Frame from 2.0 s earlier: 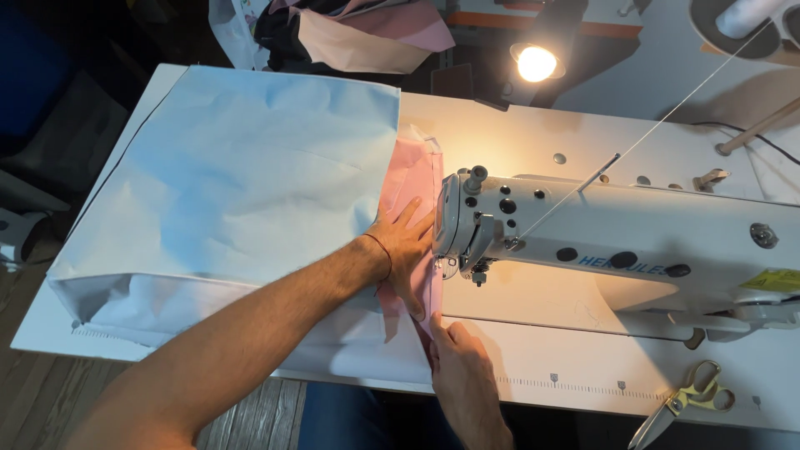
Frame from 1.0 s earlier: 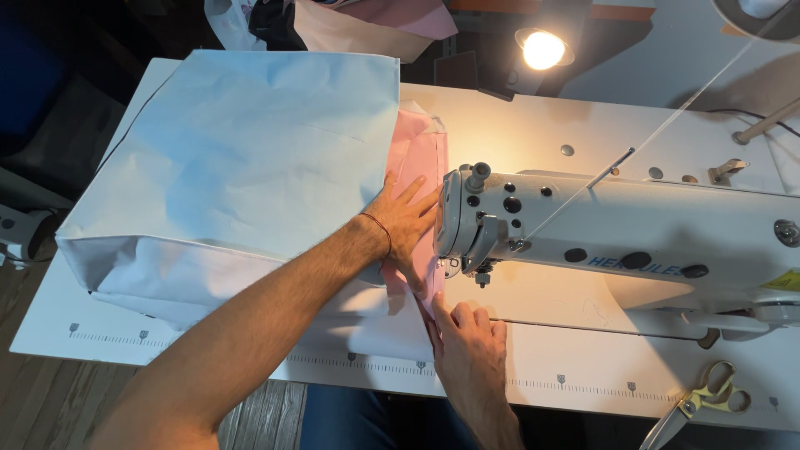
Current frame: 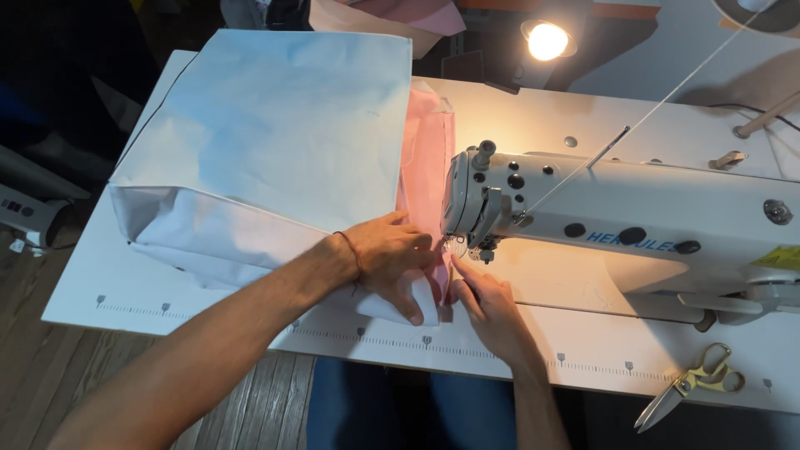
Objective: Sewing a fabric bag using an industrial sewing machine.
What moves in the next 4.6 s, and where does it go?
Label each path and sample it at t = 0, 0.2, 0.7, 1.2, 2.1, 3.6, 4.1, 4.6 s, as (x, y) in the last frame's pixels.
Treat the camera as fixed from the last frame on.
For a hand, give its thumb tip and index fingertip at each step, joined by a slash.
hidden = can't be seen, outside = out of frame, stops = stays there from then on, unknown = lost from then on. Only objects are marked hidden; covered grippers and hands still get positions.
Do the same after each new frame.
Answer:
light blue and pink fabric bag: (290, 162) (292, 161) (275, 199) (279, 173) (279, 181) (303, 174) (328, 167) (314, 180)
left hand: (413, 326)/(428, 267) (408, 340)/(430, 287) (419, 377)/(416, 359) (420, 266)/(422, 249) (422, 338)/(439, 233) unknown
right hand: (454, 284)/(445, 258) (449, 306)/(450, 270) (446, 348)/(436, 318) (438, 347)/(441, 320) (439, 326)/(435, 307) (451, 336)/(445, 321) (468, 345)/(461, 325) (469, 347)/(464, 318)

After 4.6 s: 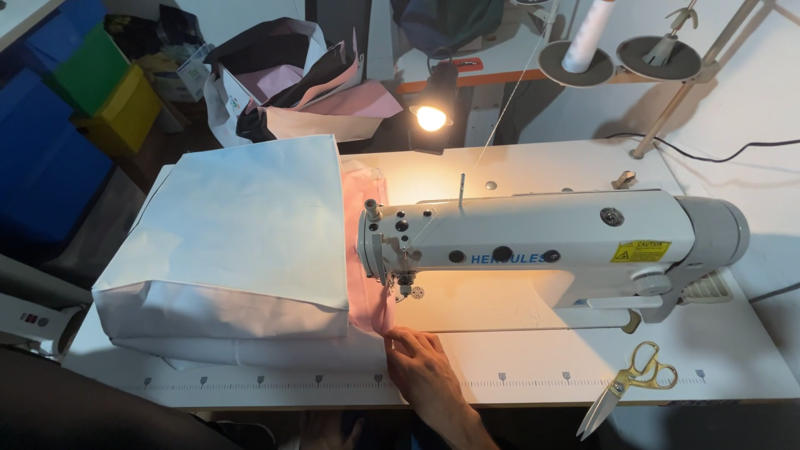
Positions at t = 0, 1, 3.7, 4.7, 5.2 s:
light blue and pink fabric bag: (244, 250) (245, 247) (247, 233) (245, 242) (247, 235)
right hand: (392, 368)/(384, 344) (388, 367)/(381, 349) (385, 359)/(383, 342) (387, 356)/(384, 341) (389, 351)/(388, 341)

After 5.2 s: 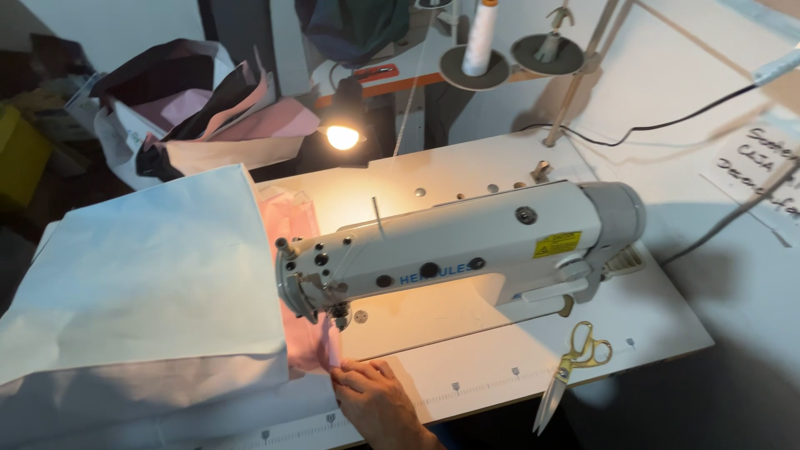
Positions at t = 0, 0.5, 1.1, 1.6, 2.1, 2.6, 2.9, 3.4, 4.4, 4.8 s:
light blue and pink fabric bag: (156, 306) (154, 308) (151, 317) (159, 331) (151, 345) (159, 316) (156, 317) (163, 326) (160, 318) (159, 315)
right hand: (340, 398)/(338, 387) (337, 406)/(327, 383) (322, 405)/(320, 373) (322, 408)/(312, 384) (340, 419)/(325, 399) (336, 409)/(319, 386) (335, 404)/(325, 390) (335, 388)/(328, 357) (325, 405)/(316, 373) (327, 409)/(319, 378)

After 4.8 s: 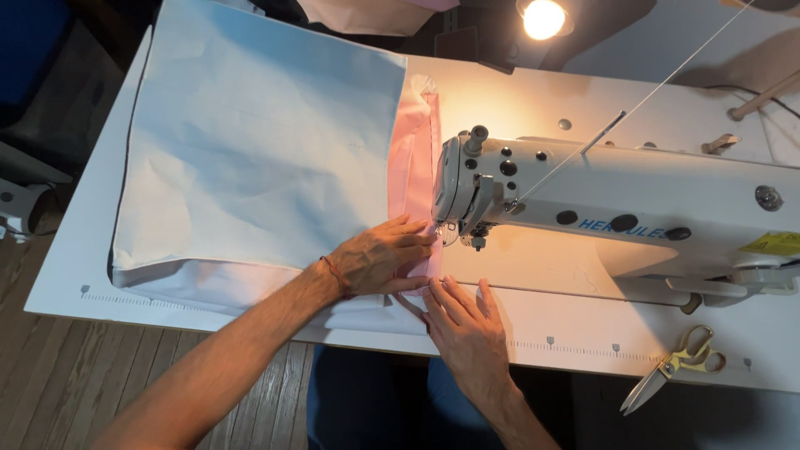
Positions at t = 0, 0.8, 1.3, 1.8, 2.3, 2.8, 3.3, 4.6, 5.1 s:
light blue and pink fabric bag: (275, 165) (279, 146) (278, 137) (273, 135) (280, 126) (284, 116) stops
left hand: (427, 284)/(426, 249) (422, 260)/(426, 223) (424, 249)/(429, 215) (426, 256)/(444, 213) (428, 237)/(436, 198) (428, 228)/(432, 188) (429, 223)/(440, 186) (433, 247)/(423, 203) (430, 247)/(426, 201)
right hand: (428, 321)/(429, 290) (431, 297)/(428, 264) (434, 292)/(430, 264) (426, 297)/(428, 271) (425, 279)/(432, 257) (426, 269)/(435, 248) (435, 277)/(442, 245) unknown

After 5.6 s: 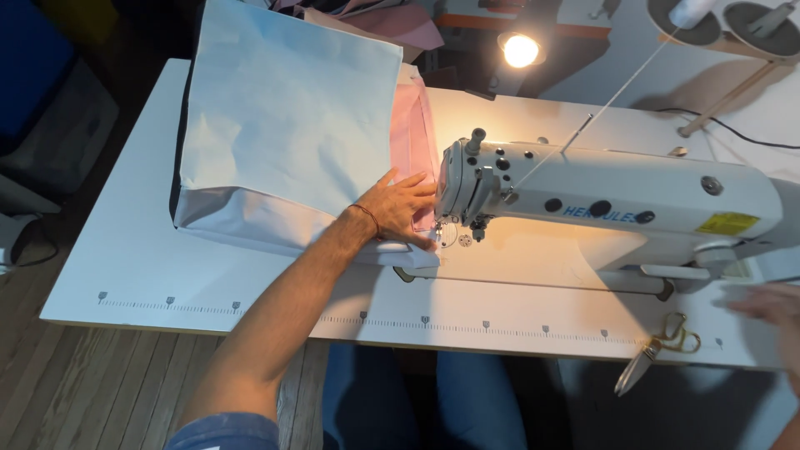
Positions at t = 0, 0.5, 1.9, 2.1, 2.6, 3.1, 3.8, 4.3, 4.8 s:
light blue and pink fabric bag: (306, 135) (298, 141) (155, 170) (155, 165) (153, 165) outside outside (186, 425) outside
gold-handled scissors: (655, 347) (655, 347) (385, 353) (333, 302) (334, 278) (423, 258) (316, 431) stops
left hand: (435, 256)/(438, 209) (432, 261)/(438, 211) (320, 257)/(320, 249) (318, 262)/(317, 256) (319, 272)/(313, 267) (53, 227)/(28, 225) unknown

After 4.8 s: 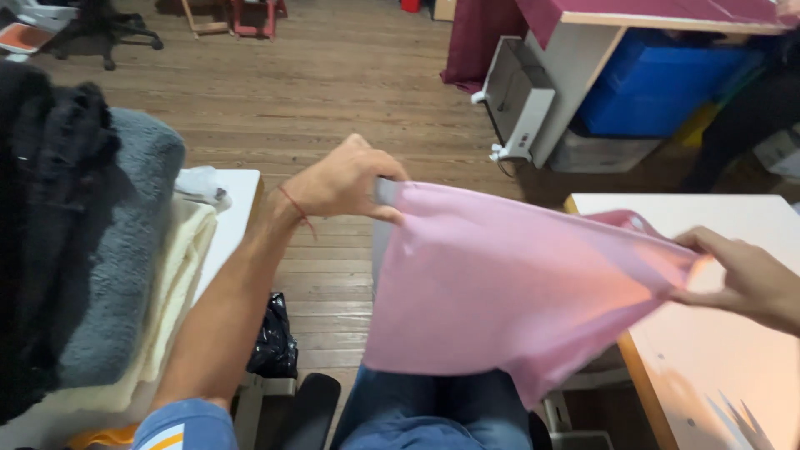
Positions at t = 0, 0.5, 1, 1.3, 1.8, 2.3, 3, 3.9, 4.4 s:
light blue and pink fabric bag: (506, 281) (482, 268) (495, 282) (447, 263) (447, 280) (453, 258) (466, 255) (501, 230) (478, 278)
left hand: (400, 229)/(406, 187) (367, 198)/(372, 171) (518, 269)/(525, 231) (396, 217)/(393, 190) (362, 254)/(380, 230) (357, 167)/(345, 171) (360, 155)/(364, 146) (364, 106)/(350, 95) (358, 159)/(350, 150)
right hand: (665, 303)/(669, 257) (663, 268)/(659, 229) (523, 265)/(527, 220) (525, 250)/(530, 223) (522, 194)/(526, 217) (602, 232)/(589, 219) (602, 212)/(598, 202) (696, 174)/(723, 164) (629, 231)/(633, 230)

